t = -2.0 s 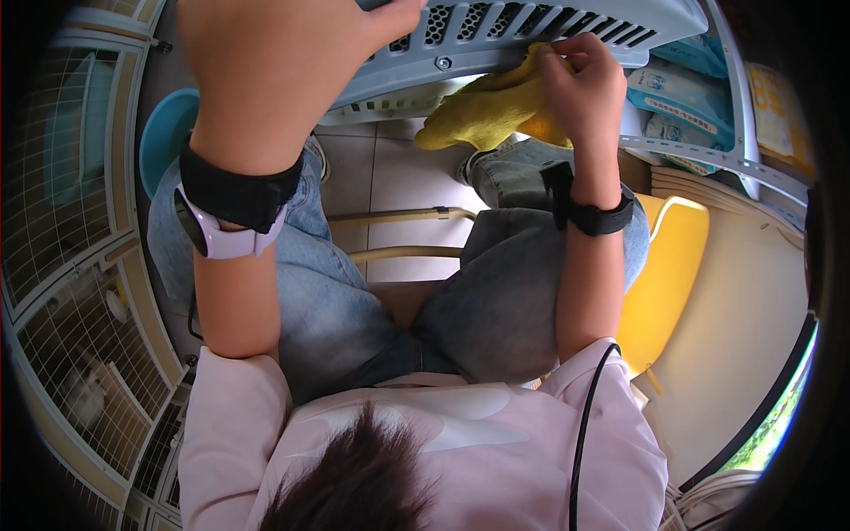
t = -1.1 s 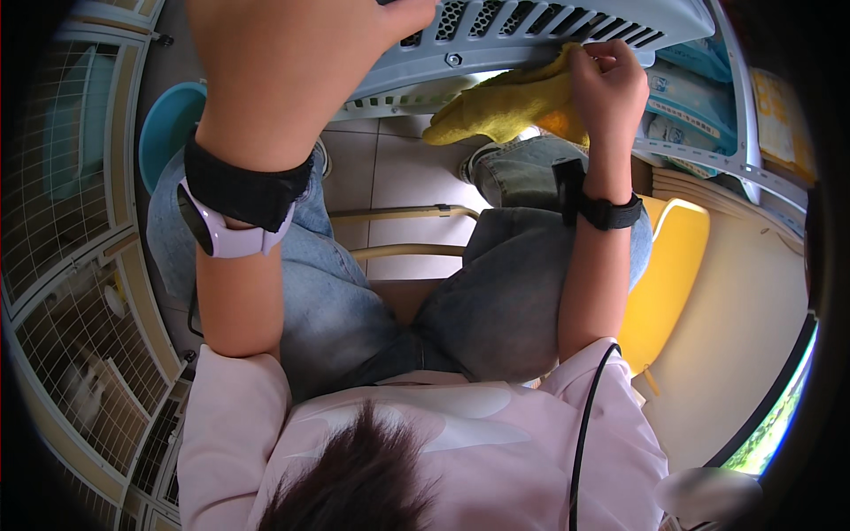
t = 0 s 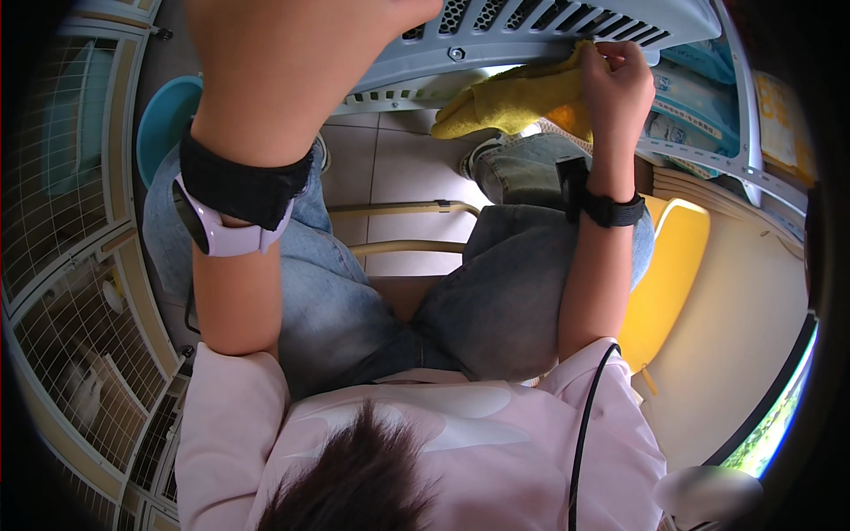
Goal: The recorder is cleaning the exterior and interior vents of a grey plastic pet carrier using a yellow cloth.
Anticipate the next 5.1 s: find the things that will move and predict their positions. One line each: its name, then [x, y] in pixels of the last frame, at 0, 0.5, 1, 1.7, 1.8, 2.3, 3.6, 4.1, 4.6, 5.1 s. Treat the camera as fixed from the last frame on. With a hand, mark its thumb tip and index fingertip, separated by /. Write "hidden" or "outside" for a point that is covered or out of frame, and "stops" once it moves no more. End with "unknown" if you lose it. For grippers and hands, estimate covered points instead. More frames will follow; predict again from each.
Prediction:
yellow cloth: [518, 98] [504, 100] [491, 100] [478, 100] [473, 101] [444, 107] [525, 97] [522, 102] [456, 108] [454, 109]
right hand: [588, 49]/[600, 51] [555, 47]/[570, 49] [534, 48]/[549, 47] [512, 49]/[528, 47] [504, 52]/[521, 47] [471, 62]/[492, 53] [591, 48]/[605, 51] [574, 50]/[586, 50] [484, 53]/[502, 51] [471, 71]/[491, 62]

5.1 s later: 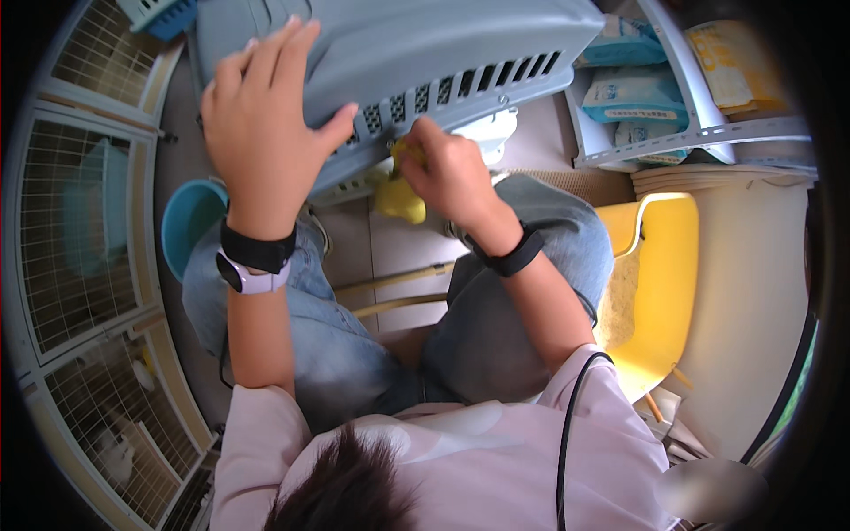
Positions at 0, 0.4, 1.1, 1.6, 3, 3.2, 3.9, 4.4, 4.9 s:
yellow cloth: [400, 190] [427, 217] [442, 214] [441, 215] [423, 212] [419, 203] [406, 201] [445, 192] [427, 187]
left hand: [329, 105]/[319, 25] [344, 127]/[320, 45] [250, 175]/[252, 162] [266, 183]/[261, 175] [427, 217]/[426, 211] [413, 209]/[412, 204] [425, 214]/[422, 204] [381, 171]/[402, 181] [390, 160]/[401, 170]
right hand: [406, 156]/[418, 145] [420, 172]/[429, 159] [427, 159]/[438, 145] [429, 158]/[440, 145] [408, 209]/[419, 186] [454, 211]/[456, 194] [419, 200]/[418, 194] [452, 136]/[452, 140] [433, 160]/[431, 148]

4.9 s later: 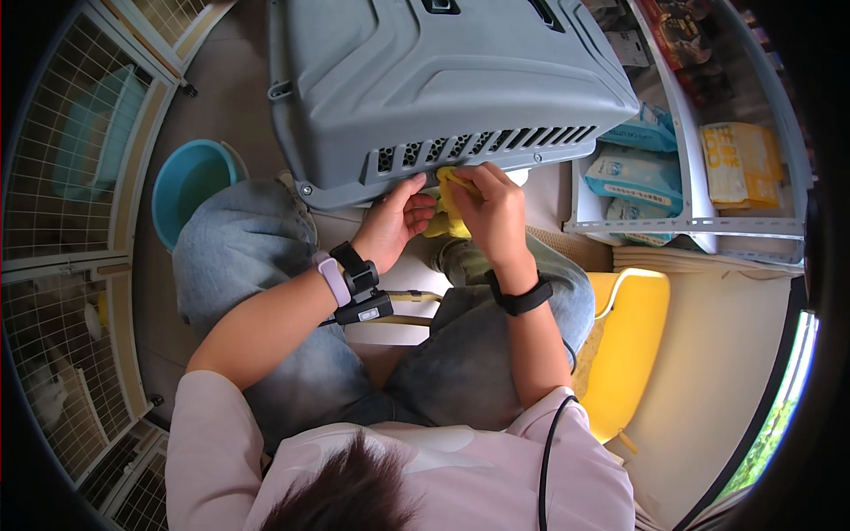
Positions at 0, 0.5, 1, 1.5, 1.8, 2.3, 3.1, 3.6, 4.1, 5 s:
yellow cloth: [448, 210] [438, 224] [491, 216] [482, 210] [452, 218] [440, 228] [485, 206] [473, 210] stops
right hand: [459, 187]/[461, 174] [460, 178]/[461, 172] [537, 159]/[540, 160] [525, 159]/[530, 164] [473, 169]/[484, 169] [454, 176]/[464, 172] [527, 159]/[530, 162] [513, 162]/[517, 163] stops

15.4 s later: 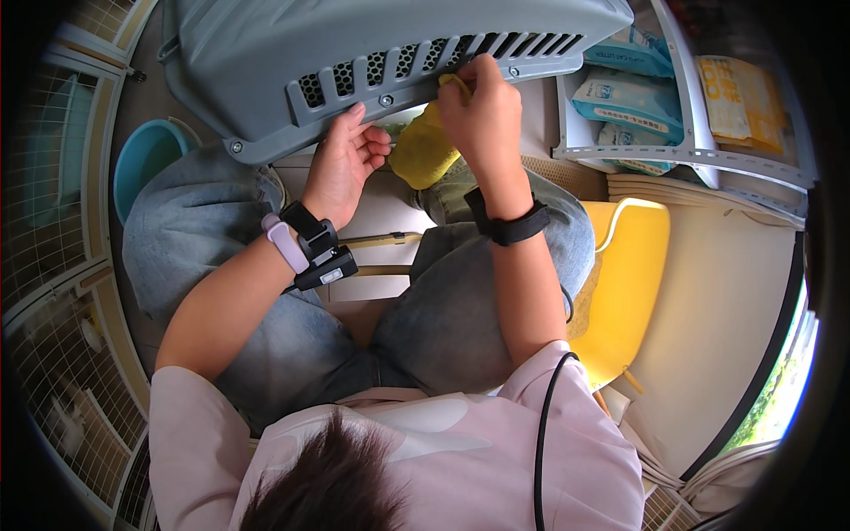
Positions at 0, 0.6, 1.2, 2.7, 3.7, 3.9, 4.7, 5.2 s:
yellow cloth: [425, 143] [440, 134] [415, 147] [414, 148] stops
right hand: [456, 85]/[466, 82] [485, 74]/[495, 77] [426, 92]/[437, 90] [428, 88]/[442, 87] stops

